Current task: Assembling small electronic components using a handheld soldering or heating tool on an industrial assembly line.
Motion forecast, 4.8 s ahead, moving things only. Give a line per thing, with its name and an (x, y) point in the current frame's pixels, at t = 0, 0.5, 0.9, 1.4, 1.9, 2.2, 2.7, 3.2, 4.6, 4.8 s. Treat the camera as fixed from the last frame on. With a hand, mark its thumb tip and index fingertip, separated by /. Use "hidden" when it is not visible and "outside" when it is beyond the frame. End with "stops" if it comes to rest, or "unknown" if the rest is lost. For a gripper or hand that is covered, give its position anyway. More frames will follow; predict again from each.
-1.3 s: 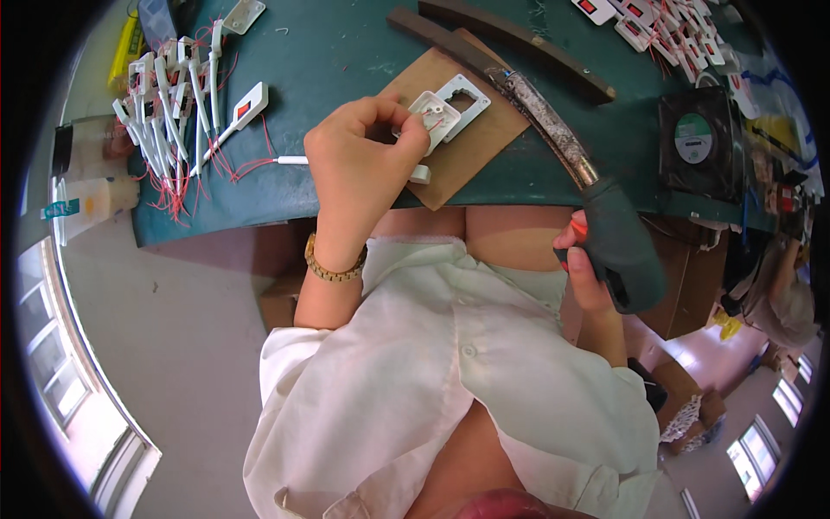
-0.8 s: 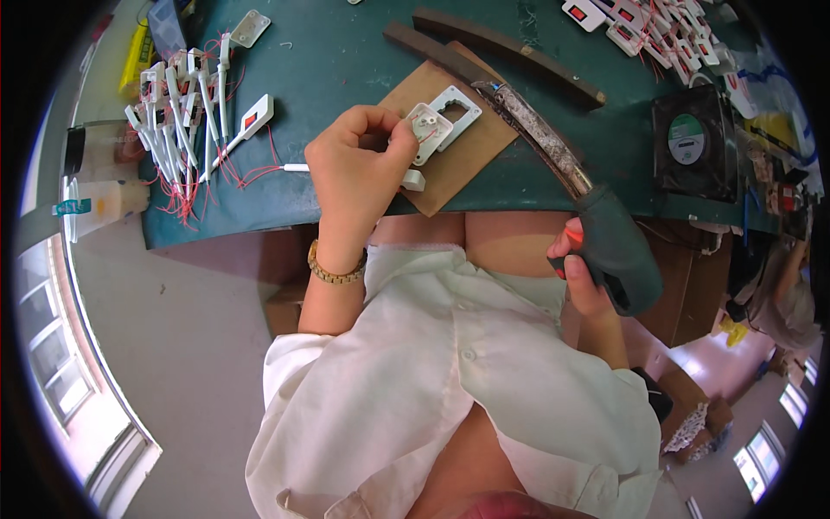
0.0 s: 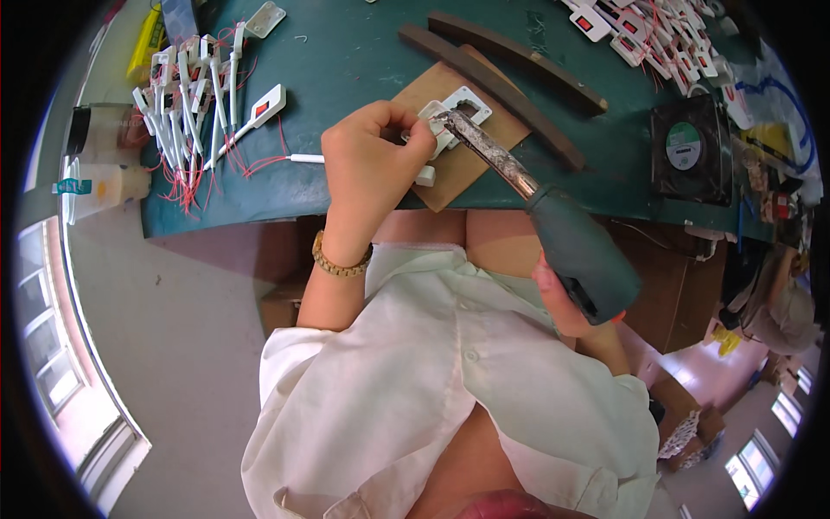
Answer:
dark green soldering gun: (571, 244) (551, 239) (552, 238) (591, 232) (671, 180) (679, 164) (668, 154) (662, 147) (659, 154) (661, 155)
white plastic cover with circuit: hidden hidden hidden hidden outside outside outside outside (425, 114) (439, 122)
left hand: (420, 122)/(412, 122) (421, 124)/(414, 121) (420, 126)/(415, 122) (422, 124)/(415, 121) (419, 127)/(415, 127) (415, 125)/(410, 126) (418, 133)/(405, 127) (437, 152)/(421, 108) (399, 100)/(416, 85) (414, 121)/(429, 98)
right hand: (544, 272)/(542, 250) (525, 273)/(524, 251) (521, 272)/(523, 251) (550, 253)/(553, 224) (634, 196)/(630, 164) (662, 170)/(646, 137) (646, 160)/(631, 133) (634, 162)/(622, 134) (626, 172)/(616, 140) (628, 173)/(619, 140)

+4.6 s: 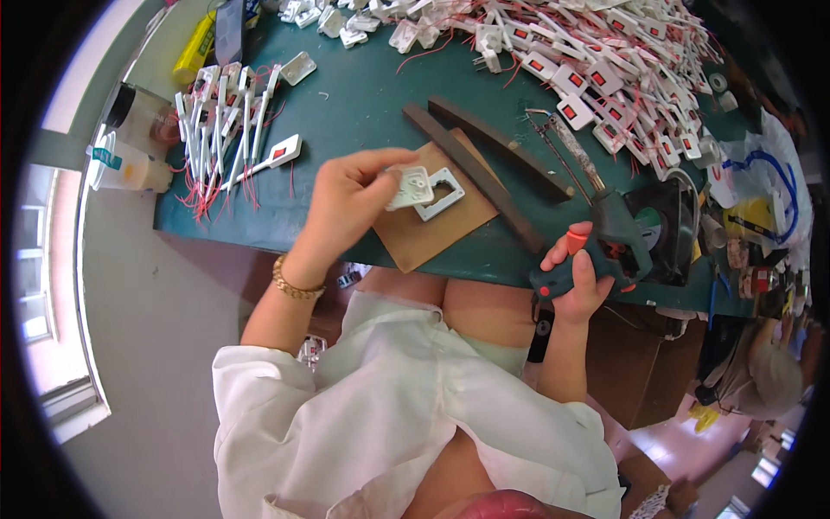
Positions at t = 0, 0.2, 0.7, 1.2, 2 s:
white plastic cover with circuit: (410, 187) (421, 195) (423, 203) (416, 204) (416, 204)
white switch housing with stem and red wires: (280, 152) (280, 152) (280, 152) (296, 155) (355, 205)
left hand: (391, 171)/(408, 160) (401, 191)/(417, 172) (391, 200)/(410, 170) (288, 168)/(304, 128) (336, 214)/(364, 203)

